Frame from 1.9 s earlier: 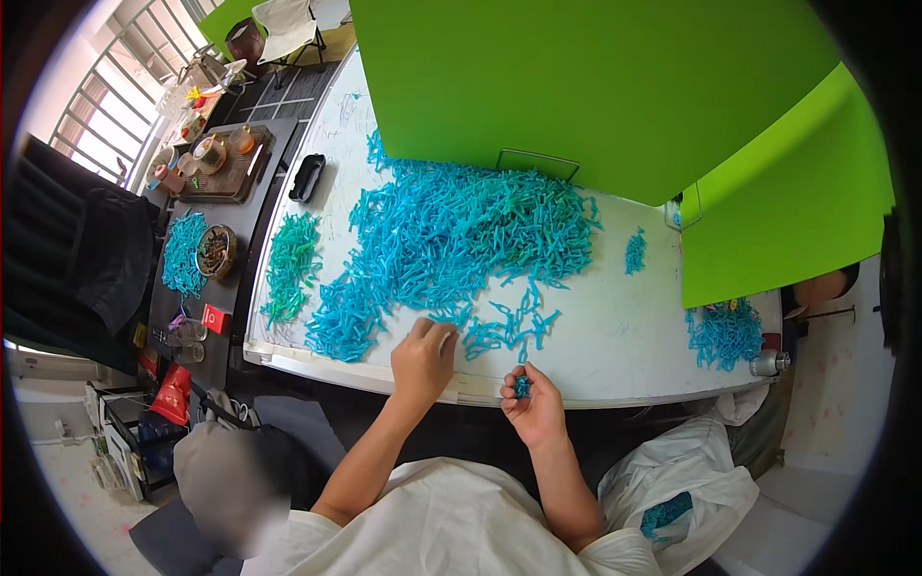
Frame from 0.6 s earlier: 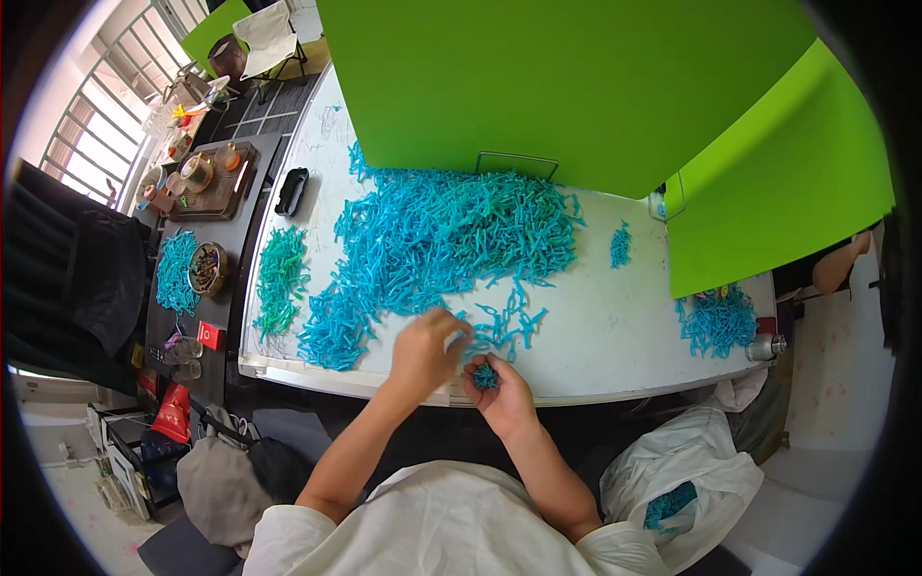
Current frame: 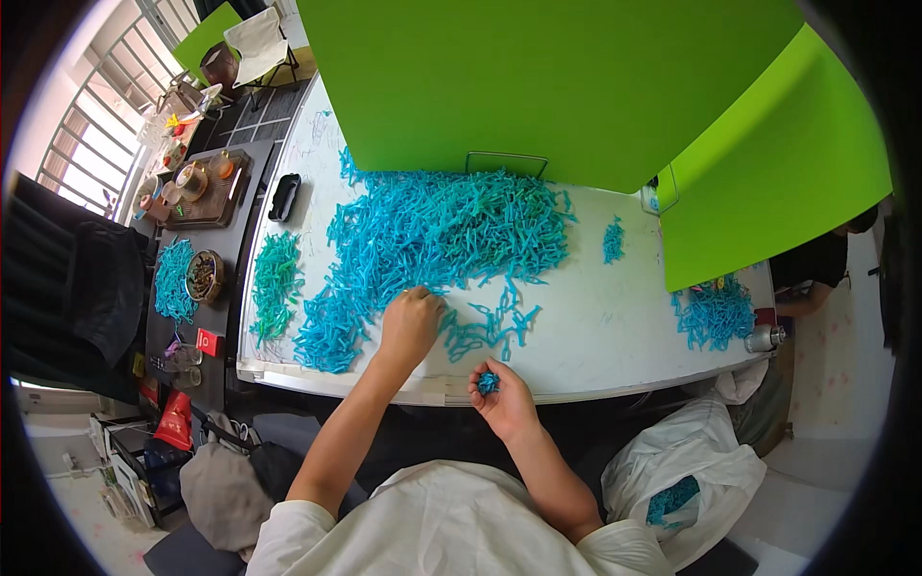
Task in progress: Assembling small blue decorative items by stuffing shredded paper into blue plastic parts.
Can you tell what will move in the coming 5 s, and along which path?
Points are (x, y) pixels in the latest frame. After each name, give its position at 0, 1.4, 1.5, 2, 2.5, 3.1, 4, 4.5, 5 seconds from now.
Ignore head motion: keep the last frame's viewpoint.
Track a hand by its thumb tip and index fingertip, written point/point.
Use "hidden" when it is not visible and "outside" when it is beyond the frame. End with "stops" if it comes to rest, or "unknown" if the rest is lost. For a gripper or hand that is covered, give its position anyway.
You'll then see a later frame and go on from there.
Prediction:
slim blue plastic piece: hidden hidden hidden hidden hidden hidden hidden (389, 367) (445, 397)
left hand: (440, 312)/(439, 307) (470, 352)/(469, 338) (477, 348)/(476, 333) (449, 283)/(446, 278) (451, 288)/(448, 278) (457, 385)/(459, 375) (413, 344)/(410, 332) (398, 366)/(394, 360) (455, 396)/(453, 387)
right hand: (493, 360)/(484, 370) (492, 348)/(476, 352) (496, 345)/(480, 348) (495, 350)/(483, 360) (493, 353)/(482, 363) (475, 360)/(463, 366) (493, 359)/(480, 371) (492, 363)/(477, 369) (490, 362)/(468, 361)

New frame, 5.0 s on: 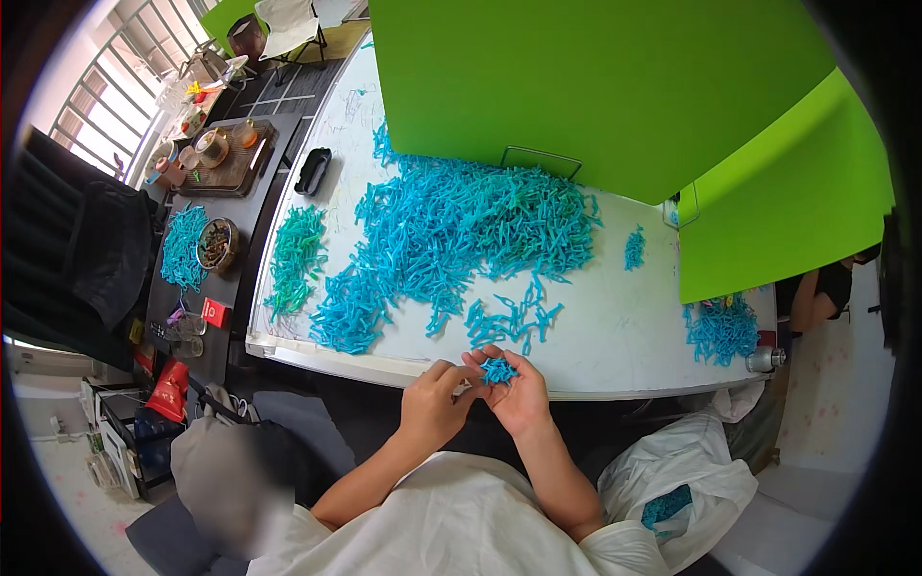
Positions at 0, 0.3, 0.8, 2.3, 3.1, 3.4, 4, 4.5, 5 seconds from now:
bunch of small blue plastic parts: (497, 372) (497, 378) (499, 391) (513, 371) (512, 376) (521, 364) (511, 373) (585, 382) (593, 392)
slim blue plastic piece: (464, 386) (471, 381) (474, 383) (479, 367) (483, 373) (493, 363) (486, 373) (543, 355) (631, 358)
left hand: (474, 386)/(473, 376) (478, 389)/(478, 385) (467, 380)/(463, 384) (473, 362)/(471, 364) (480, 365)/(479, 371) (494, 360)/(489, 365) (483, 364)/(480, 370) (543, 354)/(534, 354) (516, 358)/(519, 351)
right hand: (509, 354)/(488, 351) (508, 359)/(491, 359) (486, 381)/(476, 377) (493, 370)/(493, 368) (490, 377)/(494, 376) (498, 370)/(504, 366) (489, 371)/(495, 370) (601, 362)/(585, 368) (608, 367)/(594, 378)

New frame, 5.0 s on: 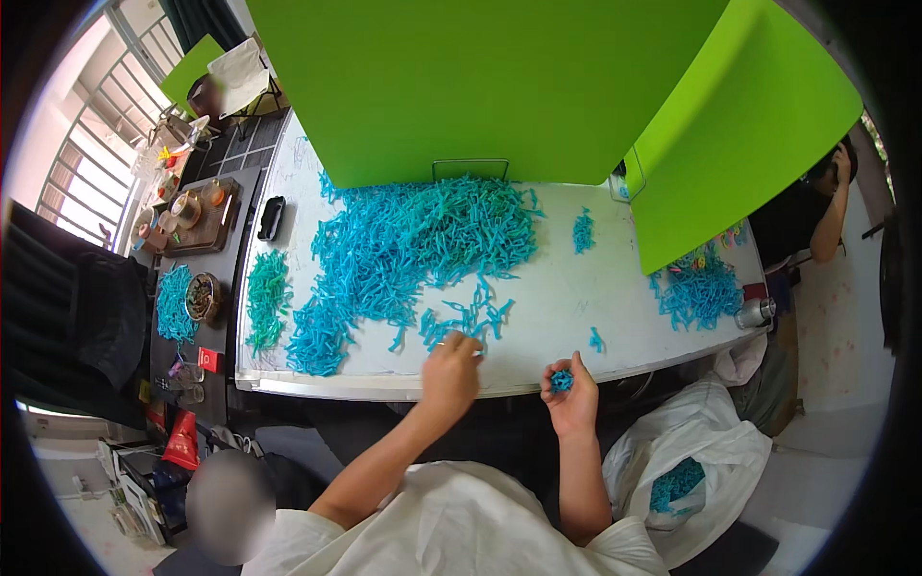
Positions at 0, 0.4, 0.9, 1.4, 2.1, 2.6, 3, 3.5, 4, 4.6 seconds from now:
bunch of small blue plastic parts: (562, 380) (500, 379) (476, 369) (475, 368) (468, 377) (482, 372) (519, 369) (560, 361) (495, 368) (492, 374)
slim blue plastic piece: hidden hidden hidden (408, 336) (437, 379) (455, 377) (491, 361) (587, 325) stops
left hand: (477, 359)/(478, 351) (452, 362)/(458, 357) (441, 367)/(445, 362) (417, 347)/(409, 345) (437, 365)/(440, 367) (455, 374)/(453, 376) (484, 361)/(482, 364) (539, 350)/(536, 344) (478, 361)/(479, 365) (464, 352)/(463, 351)
right hand: (574, 354)/(560, 366) (492, 351)/(484, 358) (452, 369)/(453, 364) (456, 366)/(456, 364) (448, 377)/(453, 376) (461, 384)/(468, 378) (502, 363)/(504, 364) (575, 338)/(557, 342) (505, 343)/(483, 348) (497, 346)/(482, 348)

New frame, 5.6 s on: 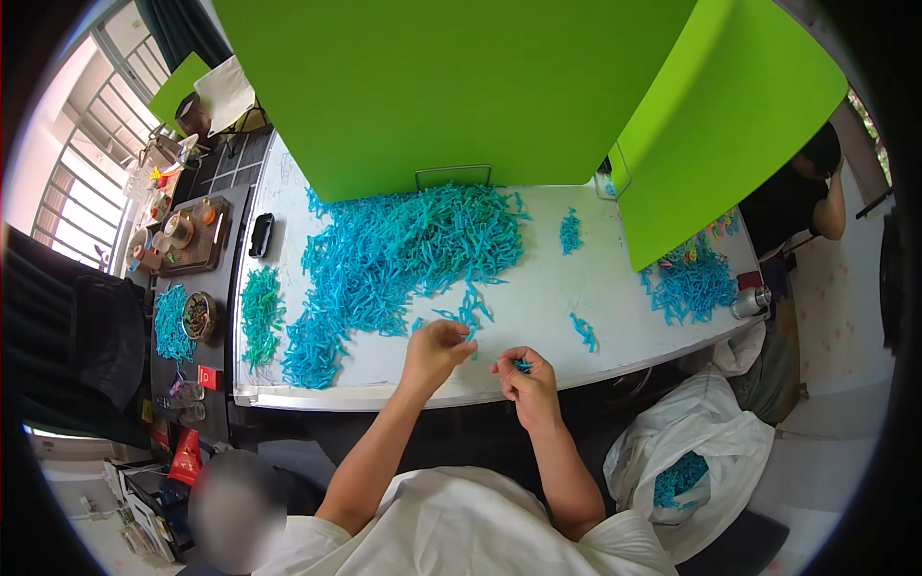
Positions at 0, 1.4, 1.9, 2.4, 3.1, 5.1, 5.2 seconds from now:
bunch of small blue plastic parts: (521, 366) (496, 375) (577, 371) (502, 384) (520, 366) (487, 377) (484, 372)
slim blue plastic piece: (470, 336) (471, 377) (548, 341) hidden hidden hidden hidden
slim blue plastic piece: hidden hidden hidden hidden (473, 293) (461, 377) (461, 373)
left hand: (474, 344)/(465, 338) (470, 370)/(469, 372) (541, 347)/(536, 341) (494, 372)/(499, 359) (467, 297)/(471, 291) (457, 368)/(459, 372) (457, 368)/(457, 372)
right hand: (504, 360)/(504, 357) (471, 375)/(480, 376) (599, 345)/(572, 351) (522, 345)/(482, 361) (505, 359)/(503, 355) (467, 375)/(471, 373) (464, 374)/(468, 372)

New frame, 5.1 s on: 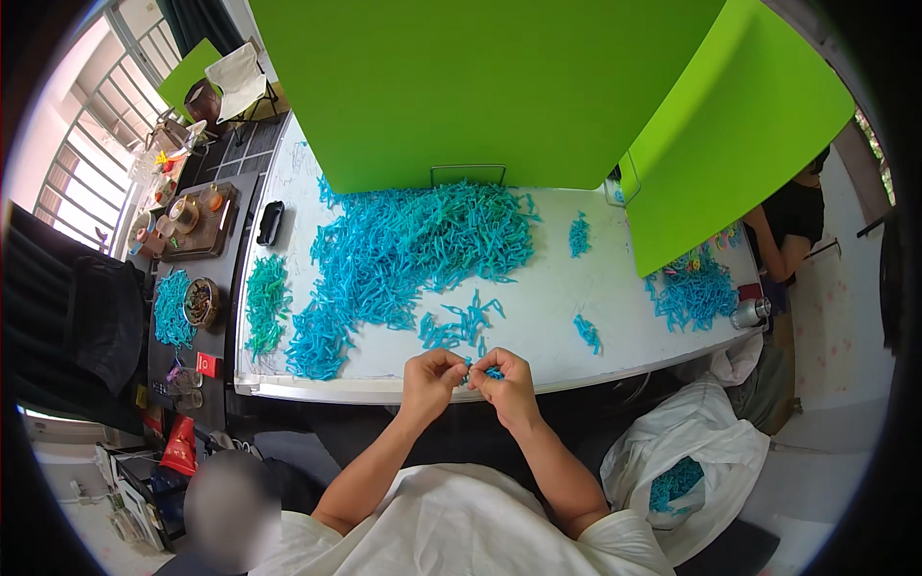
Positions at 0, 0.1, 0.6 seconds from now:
bunch of small blue plastic parts: (493, 374) (490, 369) (587, 376)
slim blue plastic piece: (467, 373) (467, 369) (531, 342)
left hand: (463, 364)/(464, 369) (463, 365)/(463, 368) (528, 344)/(523, 341)
right hand: (473, 371)/(477, 370) (469, 370)/(474, 368) (606, 353)/(584, 356)

